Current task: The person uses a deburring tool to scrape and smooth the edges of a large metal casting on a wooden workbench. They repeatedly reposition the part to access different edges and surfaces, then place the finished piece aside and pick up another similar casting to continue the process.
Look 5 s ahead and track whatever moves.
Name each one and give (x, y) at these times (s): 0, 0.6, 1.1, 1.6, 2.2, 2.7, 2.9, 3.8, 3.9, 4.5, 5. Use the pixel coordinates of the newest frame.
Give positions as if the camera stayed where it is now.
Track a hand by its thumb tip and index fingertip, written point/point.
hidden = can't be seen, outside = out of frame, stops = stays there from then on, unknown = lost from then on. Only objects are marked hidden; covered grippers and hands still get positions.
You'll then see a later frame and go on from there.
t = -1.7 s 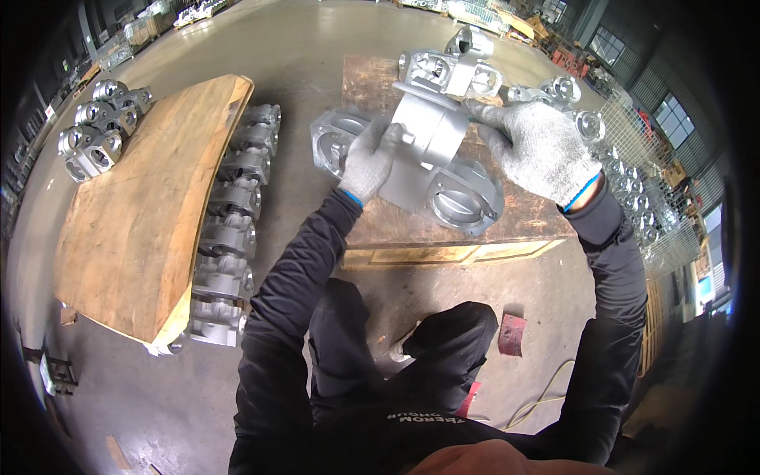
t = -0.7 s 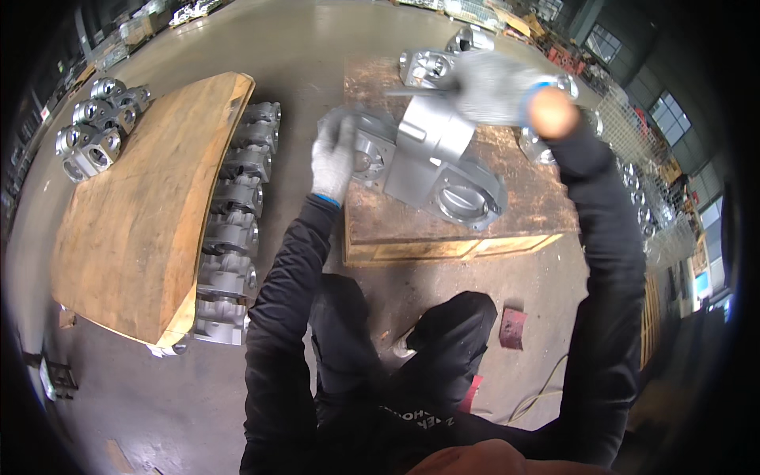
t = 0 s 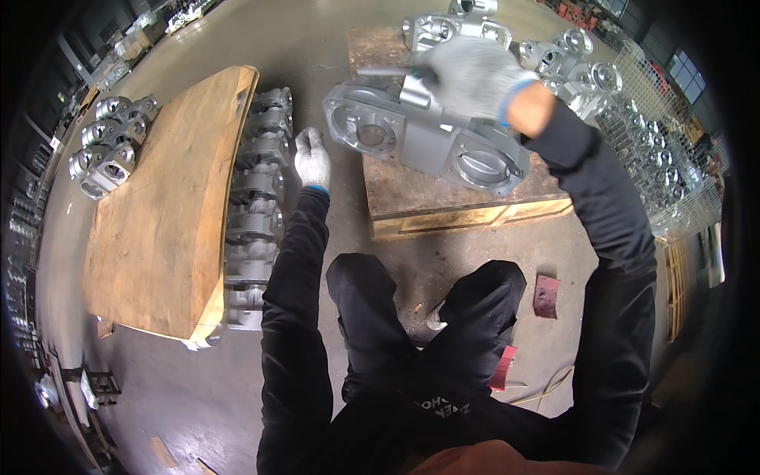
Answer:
large silver metal casting: (427, 131) (430, 123) (456, 142) (472, 158) stops
metal file with green-black handle: (401, 71) (548, 164) (554, 145) (580, 187) (428, 249) (423, 244) (417, 241) (449, 238) (448, 230) (447, 222) (438, 207)
left hand: (310, 130)/(310, 132) (303, 97)/(317, 95) (327, 152)/(325, 141) (343, 161)/(343, 150) (402, 211)/(415, 216) (398, 209)/(406, 219) (402, 207)/(409, 220) (433, 198)/(444, 215) (434, 193)/(445, 205) (421, 188)/(436, 201) (413, 188)/(421, 200)
right hand: (439, 74)/(434, 64) (516, 180)/(517, 177) (527, 151)/(530, 149) (549, 197)/(551, 198) (440, 263)/(429, 250) (435, 255)/(425, 253) (432, 257)/(424, 248) (451, 258)/(456, 231) (451, 255)/(455, 230) (458, 252)/(460, 223) (454, 222)/(448, 210)

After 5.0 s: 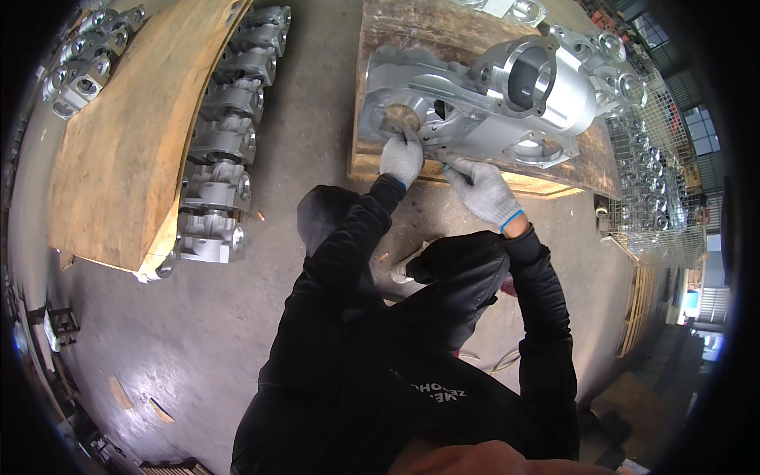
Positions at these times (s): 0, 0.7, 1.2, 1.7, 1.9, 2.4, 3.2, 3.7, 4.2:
large silver metal casting: (487, 104) (487, 104) (487, 104) (487, 104) (487, 104) (487, 104) (552, 130) (483, 96) (467, 82)
metal file with green-black handle: (432, 154) (444, 150) (448, 153) (450, 155) (435, 159) (444, 152) (420, 193) (403, 199) (396, 129)
left hand: (407, 128)/(412, 143) (419, 125)/(432, 148) (427, 128)/(438, 152) (433, 133)/(439, 148) (420, 134)/(429, 154) (416, 129)/(432, 151) (570, 70)/(559, 33) outside outside
right hand: (450, 174)/(445, 160) (474, 169)/(462, 154) (478, 172)/(467, 159) (469, 177)/(459, 162) (462, 182)/(453, 169) (473, 173)/(464, 159) (420, 217)/(433, 206) (410, 228)/(413, 218) (391, 152)/(376, 154)

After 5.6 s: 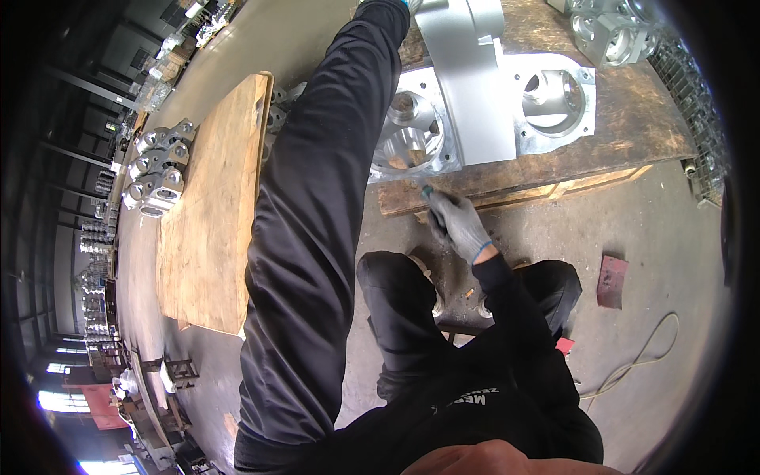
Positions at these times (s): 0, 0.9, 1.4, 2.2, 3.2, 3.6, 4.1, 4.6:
large silver metal casting: (475, 101) (482, 114) (484, 124) (494, 125) (486, 129) stops
metal file with green-black handle: (422, 180) (554, 238) (626, 136) (645, 111) (509, 35) (496, 35) (489, 36) (451, 34)
left hand: outside outside (390, 68)/(395, 50) (454, 53)/(452, 31) (401, 140)/(385, 122) (406, 138)/(387, 123) (407, 137)/(388, 118) (408, 137)/(391, 115)
right hand: (428, 190)/(426, 206) (551, 285)/(551, 277) (597, 151)/(598, 152) (620, 137)/(621, 131) (554, 45)/(519, 19) (544, 46)/(514, 30) (547, 42)/(514, 32) (543, 48)/(509, 41)

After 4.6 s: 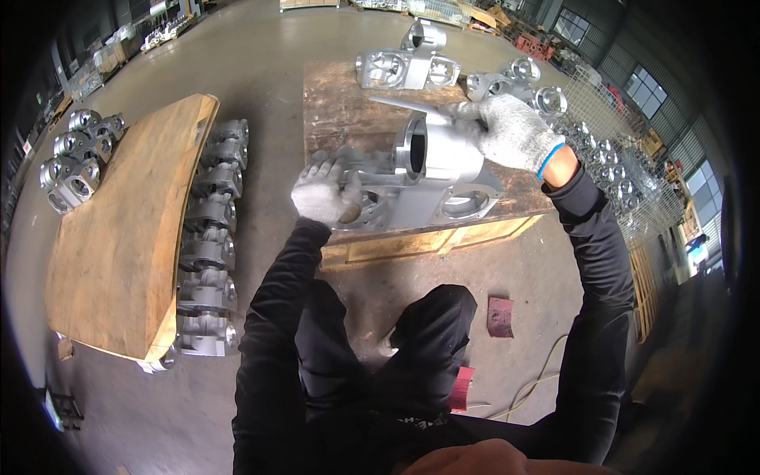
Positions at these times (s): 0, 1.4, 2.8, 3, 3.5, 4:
large silver metal casting: (416, 176) (421, 182) (401, 166) (397, 163) (394, 168) (410, 180)
metal file with green-black handle: (430, 109) (533, 186) (496, 142) (485, 137) (470, 132) (511, 166)
left hand: (352, 178)/(341, 159) (409, 120)/(405, 116) (291, 135)/(291, 160) (295, 122)/(285, 137) (383, 190)/(358, 191) (380, 195)/(352, 199)
right hand: (481, 126)/(460, 120) (519, 203)/(519, 205) (482, 155)/(484, 165) (471, 156)/(474, 158) (465, 148)/(467, 153) (513, 185)/(512, 183)

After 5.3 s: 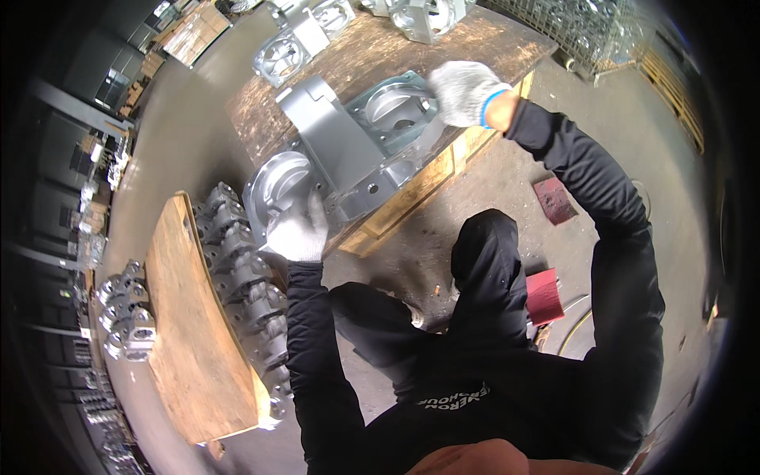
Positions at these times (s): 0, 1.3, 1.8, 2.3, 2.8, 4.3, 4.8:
large silver metal casting: (342, 152) (346, 149) (346, 149) (335, 153) (354, 160) (360, 164) (351, 153)
metal file with green-black handle: (430, 83) (396, 77) (369, 100) (350, 116) (322, 76) (356, 65) (367, 59)
left hand: (313, 193)/(305, 206) (306, 157)/(297, 146) (331, 58)/(331, 70) (405, 94)/(393, 100) (377, 120)/(380, 119) (401, 114)/(405, 110) (383, 55)/(379, 55)
right hand: (440, 104)/(441, 99) (424, 94)/(422, 88) (410, 63)/(417, 60) (419, 75)/(423, 78) (420, 74)/(424, 82) (413, 78)/(421, 86) (414, 63)/(425, 49)

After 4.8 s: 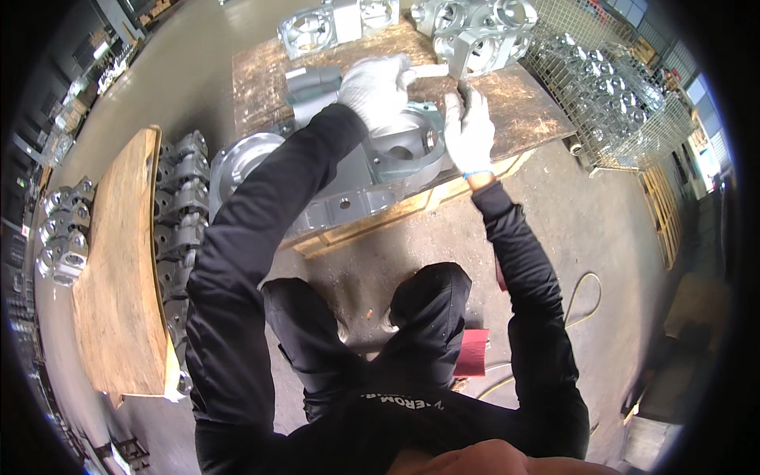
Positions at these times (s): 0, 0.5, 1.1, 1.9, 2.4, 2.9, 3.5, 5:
large silver metal casting: (344, 166) (344, 166) (334, 153) (332, 157) (330, 158) (330, 158) (327, 157) (321, 158)
metal file with green-black handle: (398, 74) (453, 120) (440, 122) (467, 145) (449, 110) (426, 98) (387, 111) (283, 122)
left hand: (417, 77)/(411, 75) (333, 128)/(319, 105) (286, 193)/(277, 202) (283, 192)/(275, 207) (287, 194)/(278, 204) (325, 208)/(287, 205) (330, 207)/(292, 198) (331, 204)/(299, 196)
right hand: (442, 98)/(458, 88) (464, 160)/(464, 134) (469, 148)/(458, 129) (485, 167)/(476, 149) (460, 123)/(453, 116) (436, 121)/(432, 116) (396, 124)/(406, 120) (291, 137)/(283, 130)

